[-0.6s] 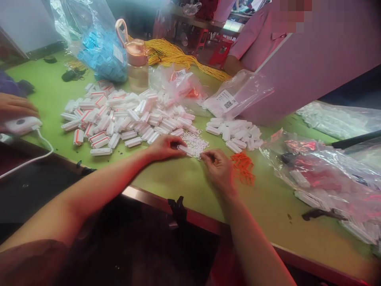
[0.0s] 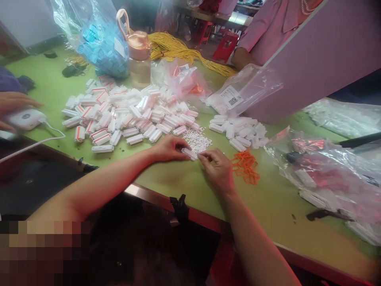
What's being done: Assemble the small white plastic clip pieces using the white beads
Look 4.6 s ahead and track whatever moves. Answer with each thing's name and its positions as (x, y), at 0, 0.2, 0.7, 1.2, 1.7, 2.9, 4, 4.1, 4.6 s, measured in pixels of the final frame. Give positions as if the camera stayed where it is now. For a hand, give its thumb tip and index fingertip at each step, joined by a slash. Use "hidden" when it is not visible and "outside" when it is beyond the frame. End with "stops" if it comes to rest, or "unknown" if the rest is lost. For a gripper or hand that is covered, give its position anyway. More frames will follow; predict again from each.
right hand: (200, 155)/(199, 157) (199, 155)/(198, 157) (198, 155)/(194, 157) (208, 153)/(205, 156) (204, 156)/(203, 158) (206, 163)/(205, 165) (196, 157)/(194, 158) (196, 158)/(193, 157) (199, 160)/(193, 156)

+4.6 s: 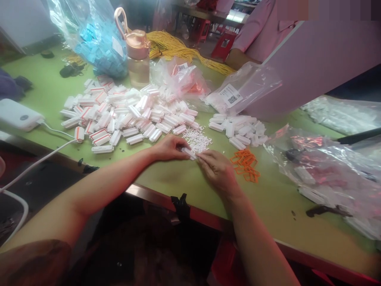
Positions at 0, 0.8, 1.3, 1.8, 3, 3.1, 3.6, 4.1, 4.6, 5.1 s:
right hand: (199, 159)/(193, 155) (198, 154)/(198, 156) (206, 156)/(204, 160) (203, 156)/(203, 158) (205, 152)/(202, 144) (201, 154)/(197, 148) (202, 156)/(202, 158) (204, 154)/(202, 156) (196, 154)/(195, 157) (196, 158)/(192, 157)

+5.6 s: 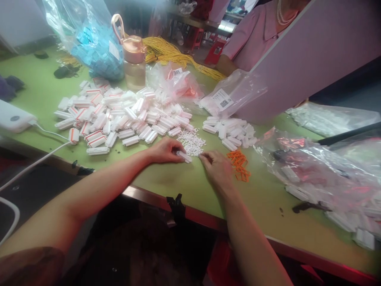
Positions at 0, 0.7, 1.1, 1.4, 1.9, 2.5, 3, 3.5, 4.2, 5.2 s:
right hand: (201, 156)/(199, 158) (203, 157)/(201, 159) (192, 157)/(191, 159) (190, 156)/(189, 158) (189, 159)/(186, 157) (191, 154)/(191, 157) (192, 153)/(193, 157) (194, 156)/(195, 159) (188, 155)/(187, 159) (194, 156)/(195, 159)

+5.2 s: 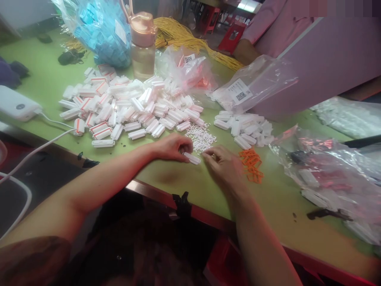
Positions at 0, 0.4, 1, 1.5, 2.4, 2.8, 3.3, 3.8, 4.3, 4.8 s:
white plastic clip piece: (192, 158) (193, 158) (191, 157) (192, 157) (193, 157) (189, 155) (189, 162) (186, 153) (186, 153) (188, 157)
left hand: (188, 162)/(189, 155) (189, 162)/(190, 154) (189, 162)/(191, 151) (191, 163)/(191, 151) (190, 163)/(190, 150) (190, 162)/(191, 154) (189, 164)/(186, 160) (184, 155)/(183, 151) (185, 156)/(183, 151) (184, 161)/(184, 155)
right hand: (203, 153)/(204, 156) (202, 153)/(202, 155) (194, 153)/(193, 157) (196, 153)/(194, 155) (204, 157)/(198, 151) (192, 162)/(189, 155) (202, 153)/(200, 155) (201, 149)/(197, 151) (200, 151)/(198, 154) (199, 152)/(197, 154)

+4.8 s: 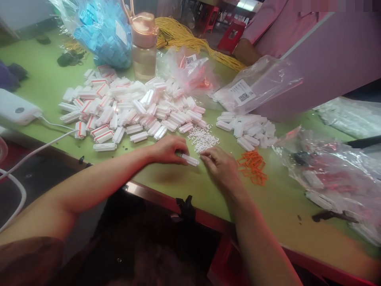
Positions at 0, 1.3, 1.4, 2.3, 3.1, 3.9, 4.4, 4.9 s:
right hand: (202, 155)/(200, 157) (194, 155)/(195, 159) (193, 155)/(193, 158) (203, 153)/(203, 156) (190, 155)/(190, 157) (196, 157)/(191, 156) (196, 157)/(192, 156) (200, 153)/(201, 157)

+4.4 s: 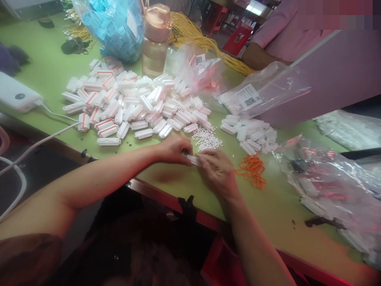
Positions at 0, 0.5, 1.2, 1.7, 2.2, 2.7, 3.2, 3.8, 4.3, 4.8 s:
right hand: (201, 157)/(197, 157) (204, 154)/(204, 158) (206, 157)/(206, 159) (203, 158)/(202, 159) (206, 163)/(201, 160) (209, 159)/(209, 161) (202, 158)/(199, 158) (203, 158)/(200, 159) (202, 160)/(198, 160) (203, 168)/(198, 159)

